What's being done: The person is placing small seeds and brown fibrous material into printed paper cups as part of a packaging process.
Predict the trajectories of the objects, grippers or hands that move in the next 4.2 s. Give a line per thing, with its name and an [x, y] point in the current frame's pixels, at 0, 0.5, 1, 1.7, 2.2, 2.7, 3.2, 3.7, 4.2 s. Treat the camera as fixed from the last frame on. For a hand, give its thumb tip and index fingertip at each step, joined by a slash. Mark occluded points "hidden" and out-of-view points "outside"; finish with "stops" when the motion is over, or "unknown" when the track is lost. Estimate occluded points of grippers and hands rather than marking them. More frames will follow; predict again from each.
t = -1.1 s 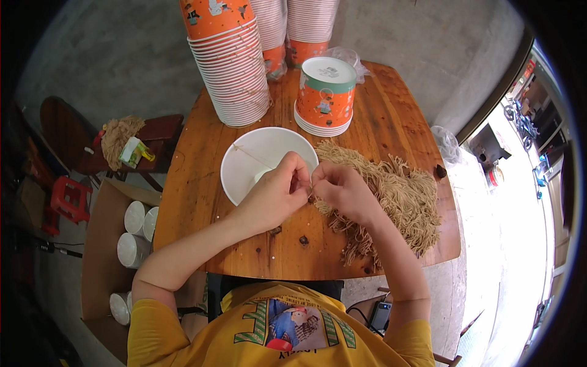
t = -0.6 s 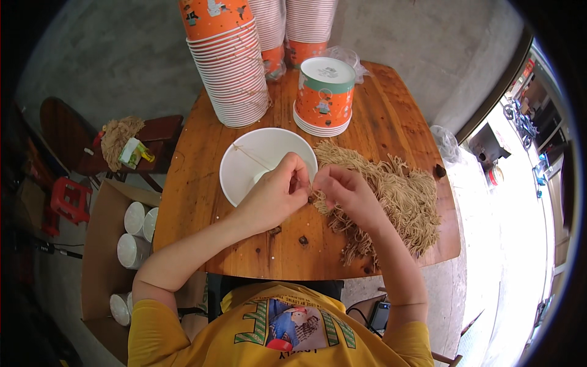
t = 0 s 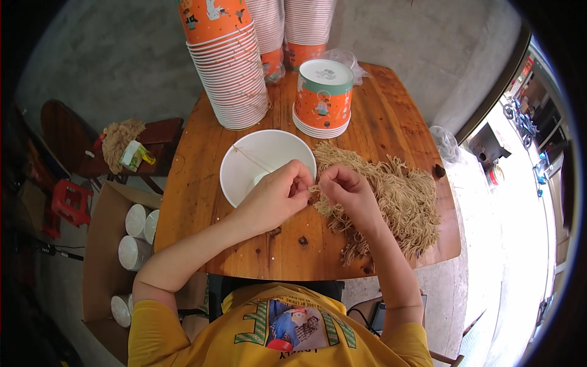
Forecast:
orange printed paper tub with white interior: [266, 167] [266, 167] [266, 167] [267, 169] [272, 164] [275, 161] [275, 165] [283, 172] [229, 110]
piece of brown twine: [260, 164] [259, 163] [259, 163] [264, 165] [278, 174] [289, 166] [287, 169] [299, 175] hidden
left hand: [306, 195]/[303, 184] [306, 190]/[303, 186] [303, 187]/[296, 180] [301, 207]/[297, 193] [257, 208]/[260, 199] [261, 202]/[274, 194] [275, 213]/[277, 205] [269, 215]/[269, 211] [188, 60]/[197, 62]
right hand: [322, 182]/[322, 185] [323, 195]/[328, 193] [305, 202]/[312, 185] [317, 204]/[327, 197] [292, 218]/[296, 198] [288, 217]/[291, 209] [286, 211]/[285, 205] [300, 187]/[303, 180] [275, 189]/[272, 110]

